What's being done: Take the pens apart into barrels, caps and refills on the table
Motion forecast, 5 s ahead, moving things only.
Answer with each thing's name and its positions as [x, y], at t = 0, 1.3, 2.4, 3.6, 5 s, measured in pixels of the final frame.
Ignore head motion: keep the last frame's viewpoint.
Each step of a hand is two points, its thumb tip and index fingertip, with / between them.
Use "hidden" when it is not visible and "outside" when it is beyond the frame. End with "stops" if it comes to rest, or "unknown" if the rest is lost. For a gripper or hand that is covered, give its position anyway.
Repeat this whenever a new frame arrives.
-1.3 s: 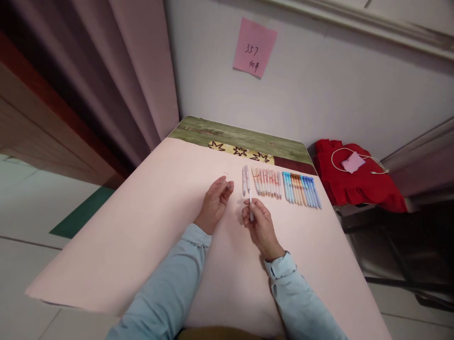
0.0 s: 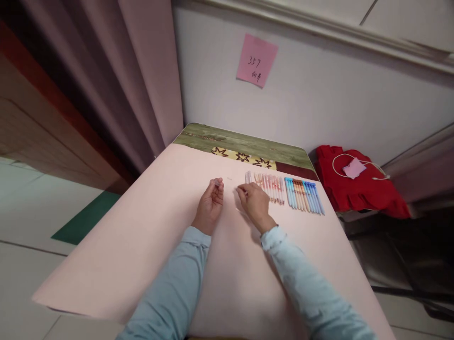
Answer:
white pen barrel: hidden [238, 211] [258, 210] [254, 208] [251, 207]
translucent pen cap: [217, 185] [224, 185] [231, 190] [240, 189] [240, 189]
left hand: [214, 181]/[215, 180] [227, 186]/[228, 182] [235, 189]/[236, 190] [252, 200]/[251, 198] [251, 200]/[252, 203]
right hand: [239, 190]/[238, 192] [233, 193]/[236, 200] [260, 213]/[259, 211] [258, 213]/[256, 215] [261, 212]/[251, 223]

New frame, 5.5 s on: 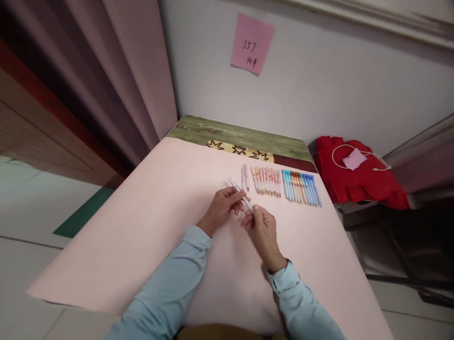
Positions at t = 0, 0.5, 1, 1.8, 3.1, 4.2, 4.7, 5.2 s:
white pen barrel: [245, 200] [245, 201] [244, 202] [243, 201] [239, 202] [240, 201] [235, 202] [241, 201]
left hand: [244, 193]/[246, 198] [245, 194]/[247, 199] [246, 195]/[248, 201] [242, 193]/[243, 192] [231, 185]/[230, 187] [234, 186]/[234, 183] [229, 184]/[230, 186] [243, 191]/[237, 181]
right hand: [254, 207]/[247, 216] [252, 208]/[246, 216] [251, 208]/[244, 217] [248, 210]/[248, 208] [243, 213]/[243, 214] stops

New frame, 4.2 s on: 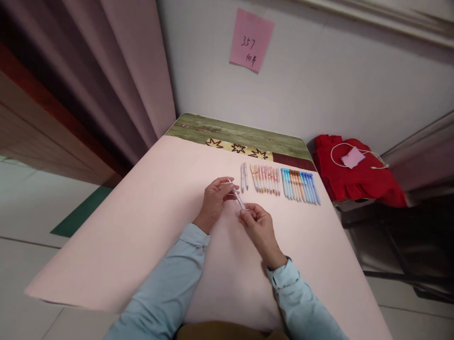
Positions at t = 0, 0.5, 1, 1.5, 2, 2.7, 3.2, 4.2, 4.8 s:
white pen barrel: [239, 199] [234, 200] [240, 199] [240, 200] [238, 200] [235, 198] [250, 181] [249, 175] hidden
translucent pen cap: [231, 184] [228, 189] [236, 184] [236, 184] [234, 183] [229, 182] [248, 170] [249, 166] hidden
left hand: [234, 184]/[233, 181] [228, 182]/[229, 185] [242, 190]/[236, 179] [241, 189]/[235, 177] [239, 187]/[233, 182] [233, 183]/[229, 180] [230, 184]/[229, 183] [240, 184]/[242, 176] [259, 176]/[255, 166]
right hand: [242, 210]/[241, 210] [239, 212]/[238, 218] [240, 210]/[240, 211] [241, 210]/[240, 210] [240, 211]/[241, 213] [240, 211]/[238, 215] [255, 190]/[254, 194] [264, 204]/[260, 208] [265, 202]/[260, 206]

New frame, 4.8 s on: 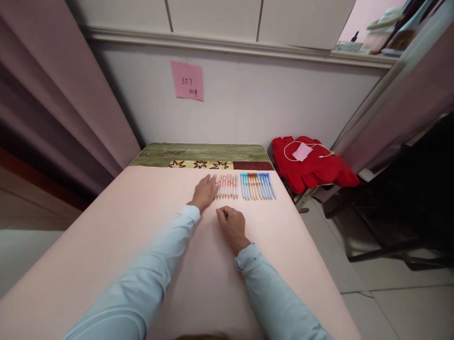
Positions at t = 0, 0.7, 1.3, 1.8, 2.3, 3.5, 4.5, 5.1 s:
pale grey pen: [203, 190] [203, 190] [203, 190] hidden hidden [214, 188] [209, 184] [209, 184]
left hand: [216, 187]/[214, 178] [230, 191]/[227, 179] [196, 204]/[187, 193] [225, 191]/[219, 189] [226, 186]/[219, 188] [214, 183]/[212, 183] [238, 194]/[238, 181] [233, 193]/[230, 182]
right hand: [219, 210]/[217, 215] [219, 210]/[218, 216] [220, 210]/[219, 215] [235, 201]/[227, 206] [235, 199]/[228, 206] [234, 200]/[228, 206] [230, 202]/[226, 210] [227, 204]/[224, 211]

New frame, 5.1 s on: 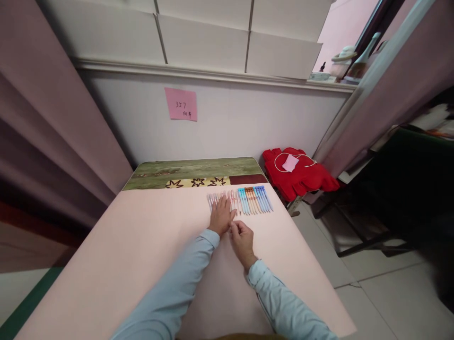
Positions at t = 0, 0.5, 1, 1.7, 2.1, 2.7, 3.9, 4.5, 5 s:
left hand: [235, 210]/[231, 198] [237, 216]/[237, 200] [219, 207]/[216, 197] [215, 213]/[217, 206] [211, 219]/[211, 209] [214, 259]/[221, 256] [179, 262]/[176, 241] unknown
right hand: [233, 224]/[230, 229] [233, 224]/[230, 231] [232, 224]/[229, 228] [233, 214]/[235, 213] [235, 216]/[233, 218] [219, 256]/[216, 260] [275, 240]/[285, 226] stops

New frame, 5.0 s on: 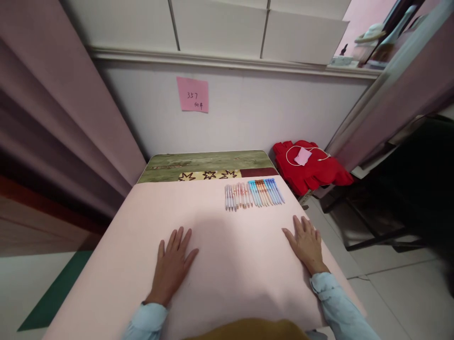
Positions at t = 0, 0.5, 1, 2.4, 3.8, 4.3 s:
left hand: [194, 250]/[190, 231] [193, 250]/[189, 231] [192, 250]/[189, 233] [209, 201]/[206, 172] [197, 243]/[201, 240] [193, 250]/[196, 248]
right hand: [286, 230]/[296, 218] [286, 230]/[296, 218] [288, 230]/[296, 219] [235, 195]/[235, 169] [209, 258]/[205, 277] [201, 263]/[201, 274]

